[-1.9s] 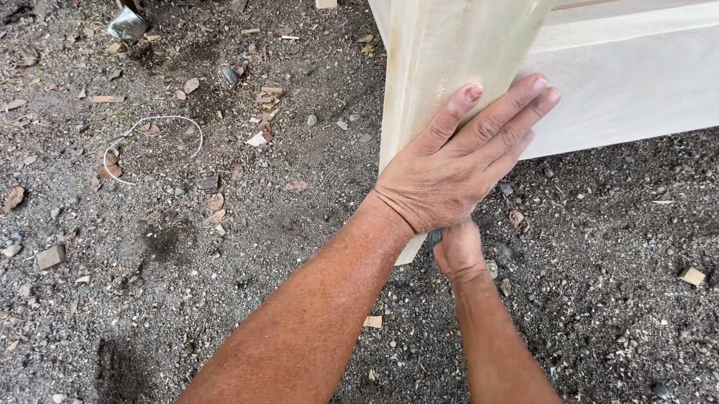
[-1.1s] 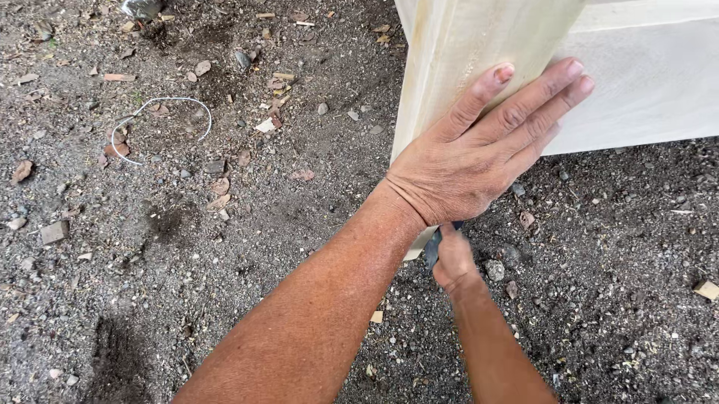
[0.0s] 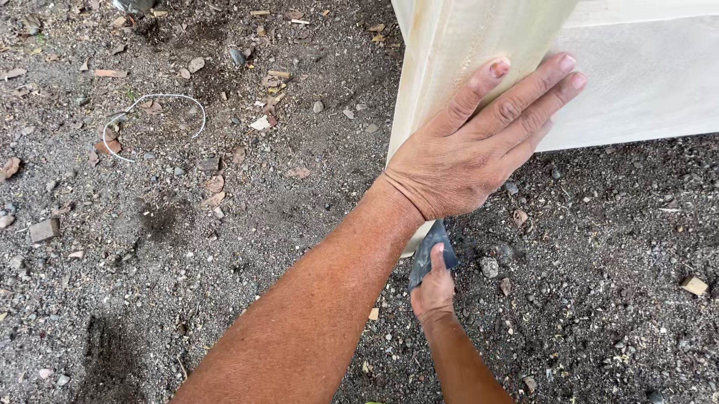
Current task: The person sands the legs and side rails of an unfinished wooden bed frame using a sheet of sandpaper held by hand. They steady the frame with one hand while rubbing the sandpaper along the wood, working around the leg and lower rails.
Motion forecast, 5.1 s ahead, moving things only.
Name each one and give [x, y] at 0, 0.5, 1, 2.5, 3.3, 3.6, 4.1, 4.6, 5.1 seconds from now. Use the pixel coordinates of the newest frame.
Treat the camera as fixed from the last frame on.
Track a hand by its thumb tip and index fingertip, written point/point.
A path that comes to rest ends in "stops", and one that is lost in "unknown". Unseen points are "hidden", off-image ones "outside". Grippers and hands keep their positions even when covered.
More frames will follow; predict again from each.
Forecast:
dark gray sandpaper sheet: [431, 254] [424, 261] [422, 252] [447, 227] [435, 247] [438, 236] [423, 257] [428, 261] [416, 254]
left hand: [498, 141]/[531, 106] [493, 149]/[524, 118] [498, 150]/[529, 113] [499, 155]/[523, 113] [509, 145]/[544, 123] [490, 156]/[523, 132] [480, 162]/[509, 146] [506, 154]/[538, 134] [471, 166]/[511, 142]
right hand: [442, 246]/[430, 240] [432, 242]/[421, 237] [427, 237]/[415, 237] [465, 193]/[452, 180] [437, 218]/[428, 214] [463, 197]/[447, 185] [431, 233]/[423, 236] [432, 231]/[421, 238] [428, 235]/[415, 228]

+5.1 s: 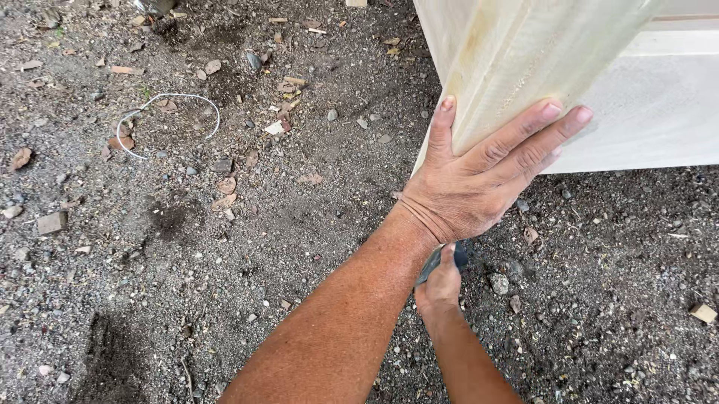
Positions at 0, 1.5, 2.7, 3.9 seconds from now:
dark gray sandpaper sheet: [438, 259] [471, 240] [430, 253] [418, 265]
left hand: [522, 167]/[571, 143] [502, 157]/[471, 50] [511, 155]/[456, 75] [509, 151]/[467, 87]
right hand: [453, 240]/[437, 233] [447, 238]/[424, 236] [444, 242]/[428, 230] [442, 245]/[419, 229]

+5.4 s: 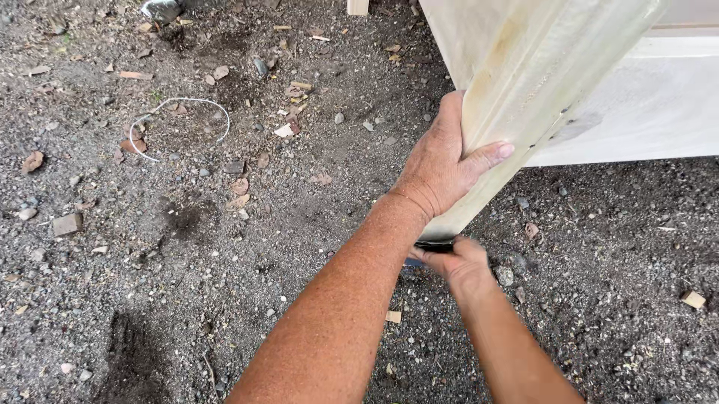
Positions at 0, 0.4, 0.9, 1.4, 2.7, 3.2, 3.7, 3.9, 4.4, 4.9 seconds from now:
dark gray sandpaper sheet: [428, 250] [427, 247] [425, 240] [422, 242] [466, 180] [436, 216] [429, 235] [446, 213] [437, 219] [446, 206]
left hand: [513, 150]/[472, 95] [513, 147]/[471, 96] [503, 151]/[461, 106] [502, 155]/[459, 113] [408, 91]/[463, 117] [354, 82]/[423, 103] [366, 70]/[413, 92] [362, 60]/[406, 84] [352, 45]/[396, 69] [372, 20]/[430, 52]
right hand: [453, 229]/[433, 215] [456, 224]/[427, 222] [461, 212]/[425, 213] [465, 210]/[434, 205] [439, 211]/[439, 173] [438, 234]/[413, 200] [434, 256]/[406, 228] [453, 237]/[424, 209] [441, 246]/[414, 213] [441, 237]/[419, 194]

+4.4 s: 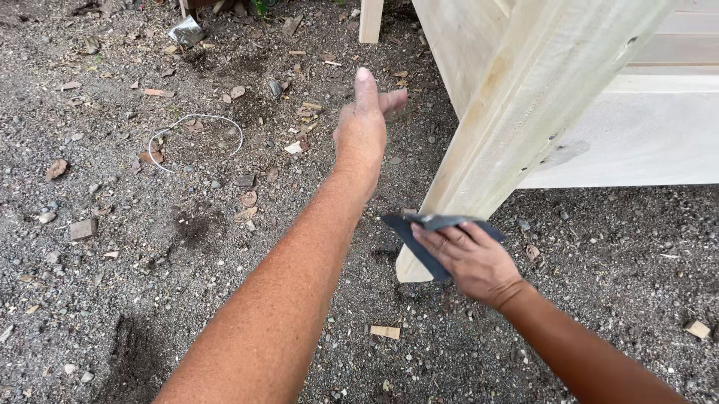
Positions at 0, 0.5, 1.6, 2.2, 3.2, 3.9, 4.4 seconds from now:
dark gray sandpaper sheet: [438, 238] [447, 226] [446, 227] [449, 211] [444, 229] [535, 97] [588, 30]
left hand: [361, 73]/[402, 95] [379, 51]/[434, 80] [352, 65]/[417, 84] [365, 50]/[419, 77] [379, 62]/[429, 87] [381, 68]/[433, 89] [423, 28]/[493, 64]
right hand: [442, 265]/[416, 231] [442, 257]/[421, 213] [441, 255]/[422, 218] [454, 240]/[426, 200] [448, 260]/[415, 224] [483, 169]/[502, 129] [484, 123]/[527, 70]

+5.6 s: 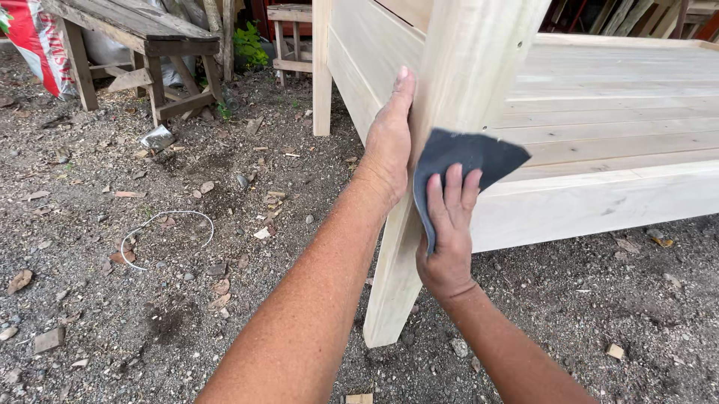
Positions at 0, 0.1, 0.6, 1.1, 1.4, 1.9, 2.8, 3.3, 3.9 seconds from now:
dark gray sandpaper sheet: [458, 171] [468, 160] [487, 126] [491, 113] [527, 26] [486, 60] [423, 158] [423, 189] [416, 193]
left hand: [401, 79]/[419, 86] [402, 77]/[413, 78] [409, 94]/[419, 108] [408, 99]/[415, 113] [403, 106]/[409, 123] [342, 119]/[393, 125] [318, 127]/[363, 137] [332, 122]/[353, 128] [330, 118]/[348, 122]
right hand: [436, 208]/[433, 161] [441, 203]/[442, 157] [451, 173]/[456, 126] [457, 160]/[461, 113] [478, 113]/[487, 60] [436, 137]/[451, 84] [424, 205]/[401, 167] [429, 232]/[404, 198] [419, 232]/[401, 196]

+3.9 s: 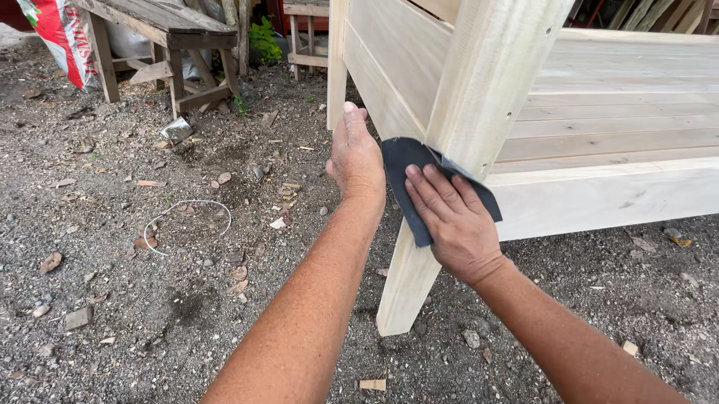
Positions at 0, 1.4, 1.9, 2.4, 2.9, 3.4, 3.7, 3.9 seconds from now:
dark gray sandpaper sheet: [434, 184] [437, 235] [449, 221] [434, 253] [517, 42] outside outside outside
left hand: [349, 107]/[365, 113] [357, 136]/[370, 137] [354, 133]/[370, 137] [356, 139]/[374, 140] [369, 121]/[391, 124] [394, 34]/[437, 33] [422, 14]/[450, 12] [442, 28]/[448, 27]
right hand: [435, 223]/[418, 187] [421, 260]/[418, 234] [429, 249]/[427, 220] [423, 276]/[413, 247] [449, 121]/[462, 76] outside [503, 53]/outside outside

